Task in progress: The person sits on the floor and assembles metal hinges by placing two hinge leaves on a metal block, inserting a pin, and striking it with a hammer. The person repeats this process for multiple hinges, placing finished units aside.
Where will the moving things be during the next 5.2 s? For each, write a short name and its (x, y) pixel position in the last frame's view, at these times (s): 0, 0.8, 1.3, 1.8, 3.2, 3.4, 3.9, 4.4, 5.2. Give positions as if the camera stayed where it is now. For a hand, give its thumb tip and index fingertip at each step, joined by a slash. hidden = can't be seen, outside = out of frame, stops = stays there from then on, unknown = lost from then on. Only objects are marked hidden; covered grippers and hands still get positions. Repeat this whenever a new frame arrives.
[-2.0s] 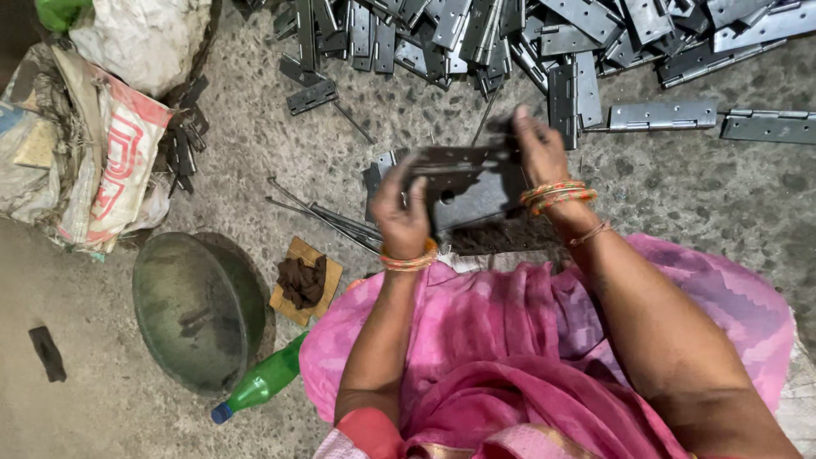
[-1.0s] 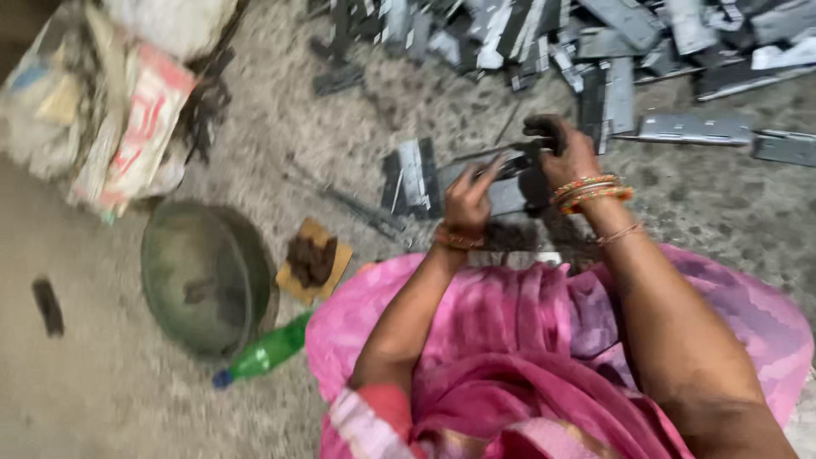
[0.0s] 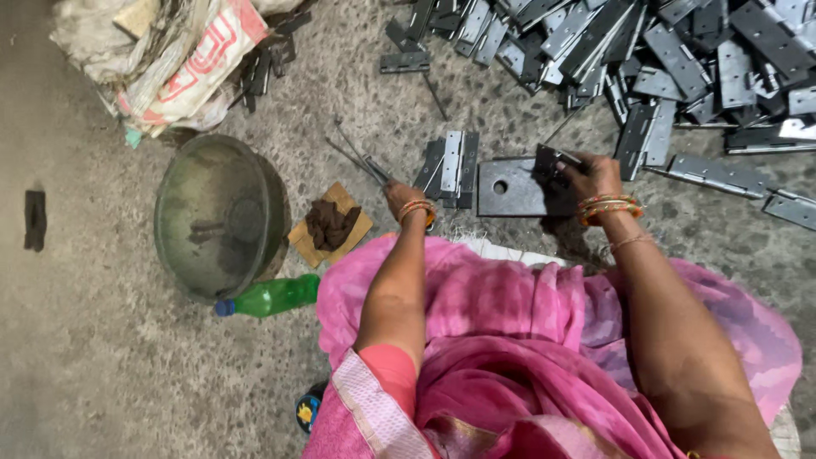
steel butt hinge: (557, 166) (540, 168) (534, 168) (538, 168) (518, 189) (501, 187) (453, 163) (449, 161) (446, 157)
long bolt-like iron hammer: (380, 172) (401, 153) (495, 166) (449, 117) (395, 175) stops
left hand: (398, 182)/(391, 182) (404, 157)/(413, 163) (485, 174)/(490, 157) (468, 186)/(462, 161) (492, 178)/(497, 176) (483, 177)/(483, 174) (453, 177)/(445, 171) (467, 175)/(430, 163) (474, 171)/(456, 161)
right hand: (556, 164)/(561, 152) (541, 173)/(540, 157) (539, 173)/(536, 161) (542, 174)/(539, 160) (531, 175)/(531, 177) (539, 170)/(543, 158) (547, 165)/(552, 152) (555, 161)/(559, 149) (548, 164)/(556, 151)

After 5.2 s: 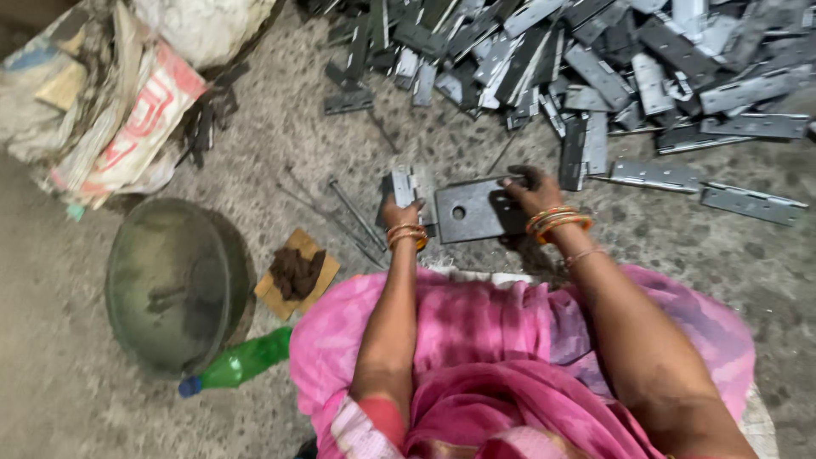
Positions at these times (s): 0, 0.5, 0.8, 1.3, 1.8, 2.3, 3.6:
steel butt hinge: (404, 186) (507, 177) (523, 193) (766, 281) hidden hidden hidden
small stack of steel hinges: (407, 210) (407, 210) (397, 208) (411, 201) (403, 205) (413, 210) (574, 252)
left hand: (434, 195)/(415, 188) (485, 197)/(472, 179) (446, 191)/(428, 179) (431, 205)/(380, 188) (424, 192)/(384, 200) (407, 199)/(391, 197) (434, 192)/(427, 192)
right hand: (501, 181)/(508, 167) (499, 192)/(513, 188) (512, 190)/(520, 183) (751, 265)/(759, 289) outside outside (595, 208)/(587, 206)

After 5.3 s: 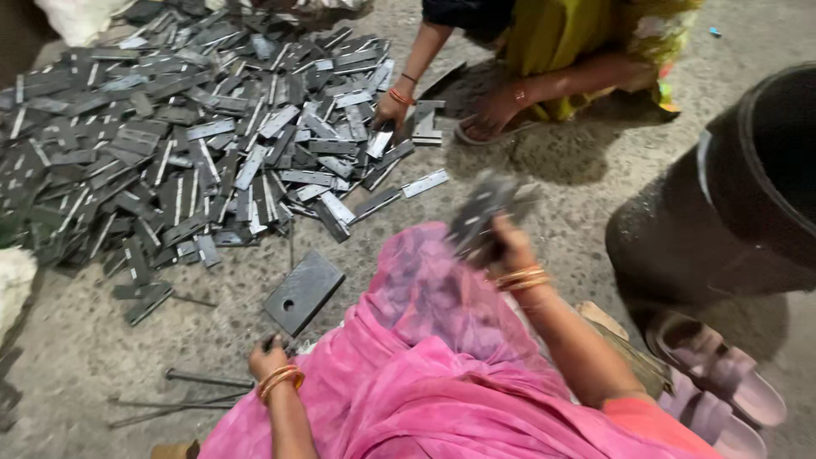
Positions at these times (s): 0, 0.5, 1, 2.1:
left hand: (282, 323)/(277, 321) (287, 324)/(286, 320) (293, 319)/(294, 318) (299, 294)/(295, 292)
right hand: (499, 214)/(484, 212) (730, 150)/(774, 139) unknown

